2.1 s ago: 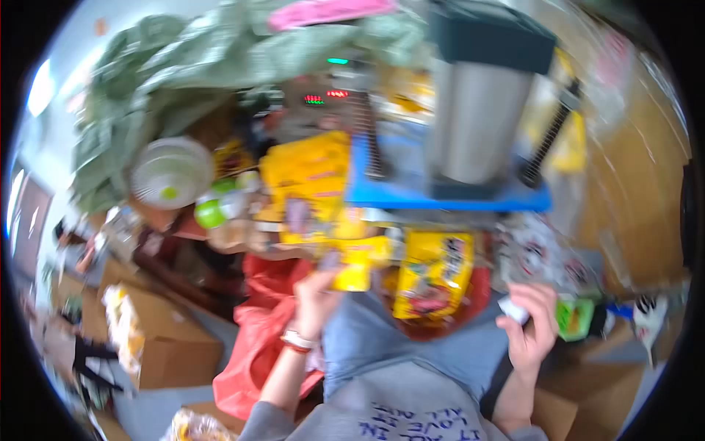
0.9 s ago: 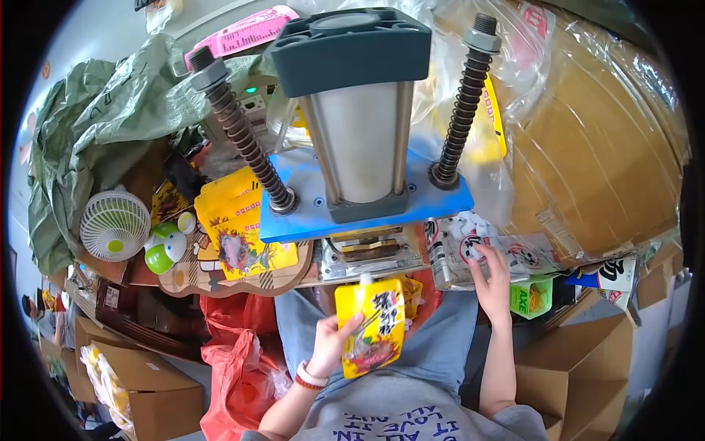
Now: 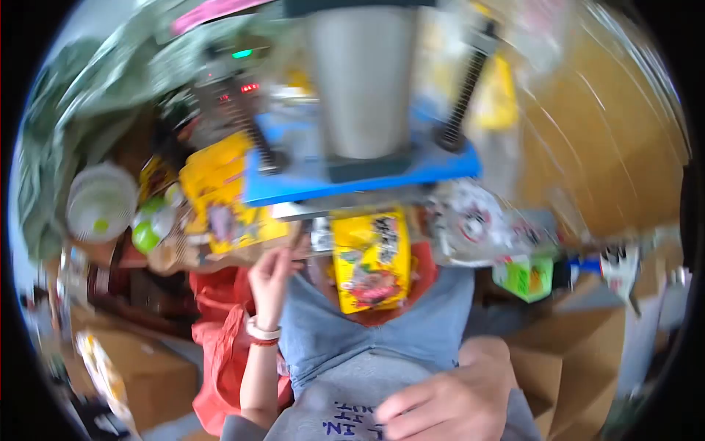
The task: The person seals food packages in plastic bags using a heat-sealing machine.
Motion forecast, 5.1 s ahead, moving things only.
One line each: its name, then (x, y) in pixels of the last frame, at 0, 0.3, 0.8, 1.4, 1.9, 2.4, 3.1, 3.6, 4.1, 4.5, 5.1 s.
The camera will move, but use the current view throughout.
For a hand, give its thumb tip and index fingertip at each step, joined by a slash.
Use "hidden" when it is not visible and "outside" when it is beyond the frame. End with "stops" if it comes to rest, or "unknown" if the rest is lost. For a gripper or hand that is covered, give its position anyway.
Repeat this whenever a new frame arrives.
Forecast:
left hand: (285, 253)/(291, 247) (328, 302)/(331, 297) (415, 339)/(414, 329) (149, 423)/(133, 416) (177, 334)/(174, 336) (340, 274)/(322, 271) (441, 358)/(434, 350) (439, 348)/(435, 336) (315, 273)/(297, 270) (271, 186)/(254, 161) unknown
right hand: outside (460, 264)/(459, 236) (463, 229)/(462, 220) (453, 234)/(452, 223) (460, 232)/(458, 220) (460, 229)/(458, 221) (462, 231)/(456, 222) (457, 215)/(447, 186) (467, 200)/(468, 187) (464, 206)/(471, 185) (462, 210)/(473, 192)

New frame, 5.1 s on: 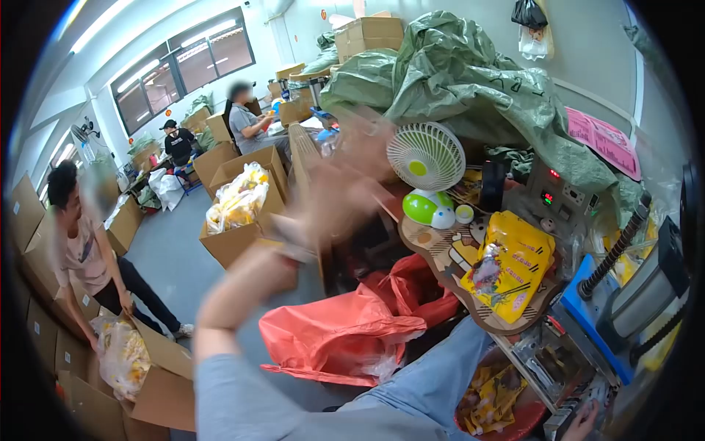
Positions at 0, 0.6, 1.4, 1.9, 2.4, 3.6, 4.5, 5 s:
yellow printed pouch: (507, 272) (507, 272) (507, 272) (492, 332) (518, 395) (532, 388) hidden hidden
yellow printed pouch: hidden hidden hidden (540, 285) (540, 285) (540, 285) (540, 373) (543, 395)
white plastic spout: hidden hidden (588, 412) (518, 416) (553, 409) hidden hidden hidden
white plastic spout: hidden hidden hidden hidden hidden (567, 428) (537, 401) (554, 398)
left hand: (384, 201)/(388, 151) (291, 296)/(284, 285) unknown
right hand: (582, 411)/(595, 406) (590, 407)/(601, 398) (587, 409)/(595, 405) (507, 418)/(525, 411) (540, 418)/(563, 404) (559, 430)/(571, 423) (523, 419)/(543, 398) (541, 407)/(567, 384)

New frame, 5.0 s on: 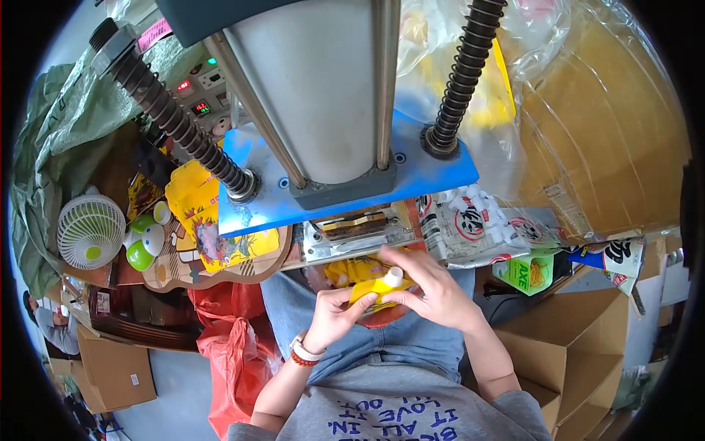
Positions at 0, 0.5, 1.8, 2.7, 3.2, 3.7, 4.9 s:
yellow printed pouch: (374, 291) (359, 273) hidden hidden hidden hidden hidden
yellow printed pouch: (222, 229) (222, 229) (361, 275) (357, 264) hidden hidden hidden
yellow printed pouch: hidden hidden (219, 230) (326, 324) (365, 274) (364, 268) hidden
yellow printed pouch: hidden hidden hidden (215, 231) (215, 231) (246, 264) (360, 272)
left hand: (375, 299)/(376, 291) (340, 242)/(346, 237) (350, 251)/(356, 249) (313, 342)/(323, 328) (352, 256)/(358, 253) (264, 283)/(259, 267) (283, 253)/(239, 224)
right hand: (391, 296)/(387, 251) (451, 226)/(448, 207) (455, 212)/(457, 190) (364, 364)/(355, 347) (448, 208)/(450, 191) (462, 228)/(464, 208) (456, 274)/(455, 251)

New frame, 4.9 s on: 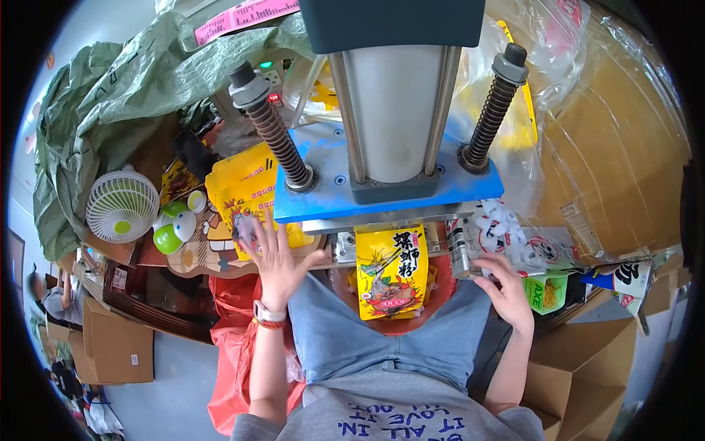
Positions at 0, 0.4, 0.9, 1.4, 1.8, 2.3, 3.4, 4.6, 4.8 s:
yellow printed pouch: (256, 214) (326, 285) (392, 291) (391, 272) (391, 272) hidden hidden hidden hidden
yellow printed pouch: hidden (254, 207) (254, 207) (254, 207) (312, 275) (399, 296) (398, 257) hidden hidden
yellow printed pouch: hidden hidden hidden hidden hidden hidden hidden (307, 283) (355, 317)
white plastic spout: (485, 271) (414, 307) (391, 235) hidden hidden hidden hidden hidden hidden
white plastic spout: hidden hidden hidden (480, 268) (437, 310) (397, 249) hidden hidden hidden
white plastic spout: hidden hidden hidden hidden hidden hidden hidden (439, 305) (383, 328)
left hand: (317, 252)/(279, 219) (318, 314)/(331, 297) (383, 273)/(389, 275) (312, 241)/(283, 218) (308, 300)/(308, 287) (379, 290)/(380, 287) (337, 332)/(355, 320) (300, 297)/(306, 282) (334, 332)/(352, 317)
right hand: (477, 284)/(478, 263) (419, 321)/(419, 299) (467, 284)/(483, 246) (473, 280)/(473, 264) (421, 324)/(435, 306) (431, 301)/(449, 259) (397, 357)/(392, 346) (426, 313)/(440, 299) (389, 351)/(384, 333)

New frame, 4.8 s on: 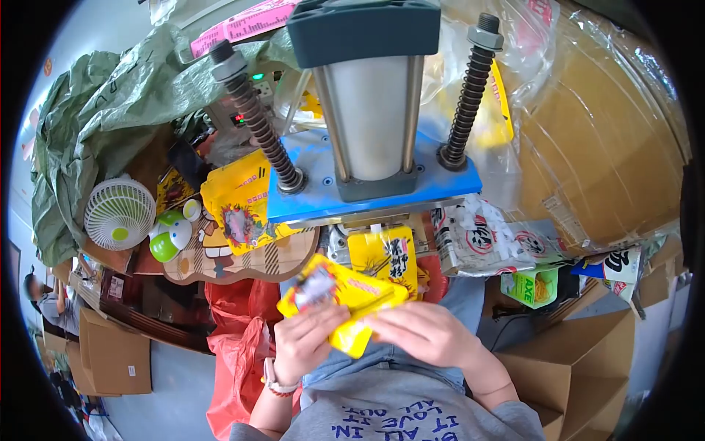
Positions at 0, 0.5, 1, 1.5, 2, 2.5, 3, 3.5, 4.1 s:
yellow printed pouch: (342, 301) (381, 270) (381, 270) (381, 270) hidden hidden hidden hidden hidden
yellow printed pouch: (248, 213) (248, 213) (284, 252) (345, 311) (377, 272) (378, 278) (378, 278) hidden hidden
yellow printed pouch: hidden hidden (245, 209) (245, 209) (245, 209) (282, 257) (368, 319) (378, 275) (378, 278)
yellow printed pouch: hidden hidden hidden hidden hidden (246, 209) (246, 209) (246, 209) (303, 280)
white plastic spout: (372, 320) (375, 295) (378, 270) (380, 246) hidden hidden hidden hidden hidden
white plastic spout: hidden hidden (474, 274) (369, 323) (374, 304) (378, 285) (382, 266) hidden hidden
white plastic spout: hidden hidden hidden hidden hidden (463, 282) (393, 315) hidden hidden
left hand: (326, 328)/(343, 313) (367, 254)/(374, 255) (300, 280)/(295, 258) (333, 331)/(346, 318) (366, 250)/(371, 250) (284, 281)/(290, 270) (363, 326)/(365, 312) (367, 260)/(366, 257) (302, 299)/(307, 285)
right hand: (380, 343)/(373, 324) (469, 227)/(471, 210) (453, 290)/(462, 262) (388, 339)/(372, 315) (468, 242)/(474, 242) (455, 290)/(465, 268) (381, 343)/(388, 295) (464, 244)/(466, 232) (420, 309)/(423, 290)

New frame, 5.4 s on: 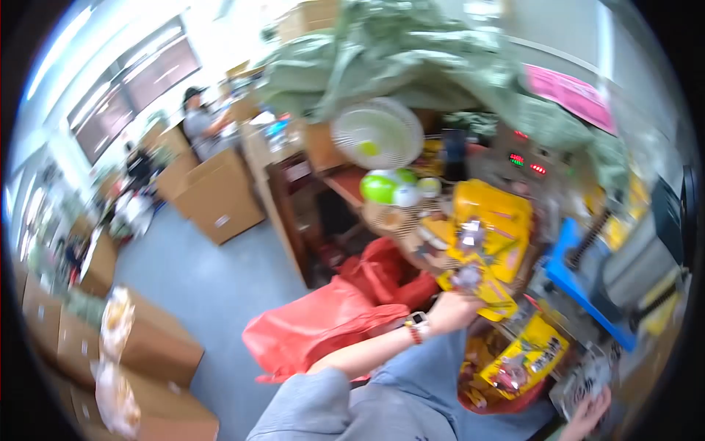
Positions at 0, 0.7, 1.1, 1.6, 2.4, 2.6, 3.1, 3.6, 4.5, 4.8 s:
yellow printed pouch: (479, 289) (540, 361) (525, 373) (528, 364) (528, 364) hidden hidden hidden hidden hidden
yellow printed pouch: (488, 229) (488, 229) (488, 229) (488, 229) (483, 279) (493, 305) (532, 374) (542, 360) (562, 350) hidden
yellow printed pouch: hidden hidden hidden hidden (551, 246) (551, 246) (551, 246) (551, 246) (541, 356) (555, 373)
white plastic spout: hidden (539, 387) (548, 340) hidden hidden hidden hidden hidden hidden hidden
white plastic spout: hidden hidden hidden hidden (594, 384) (538, 394) (533, 400) (549, 376) (572, 335) hidden
white plastic spout: hidden hidden hidden hidden hidden hidden hidden hidden (537, 386) (558, 367)
left hand: (472, 312)/(481, 304) (492, 368)/(514, 366) (521, 357)/(520, 360) (526, 335)/(520, 337) (475, 322)/(489, 293) (473, 317)/(480, 310) (490, 382)/(509, 381) (534, 341)/(533, 340) (486, 368)/(508, 367) (508, 380)/(505, 377)
right hand: (592, 397)/(602, 387) (537, 406)/(547, 388) (556, 396)/(581, 376) unknown

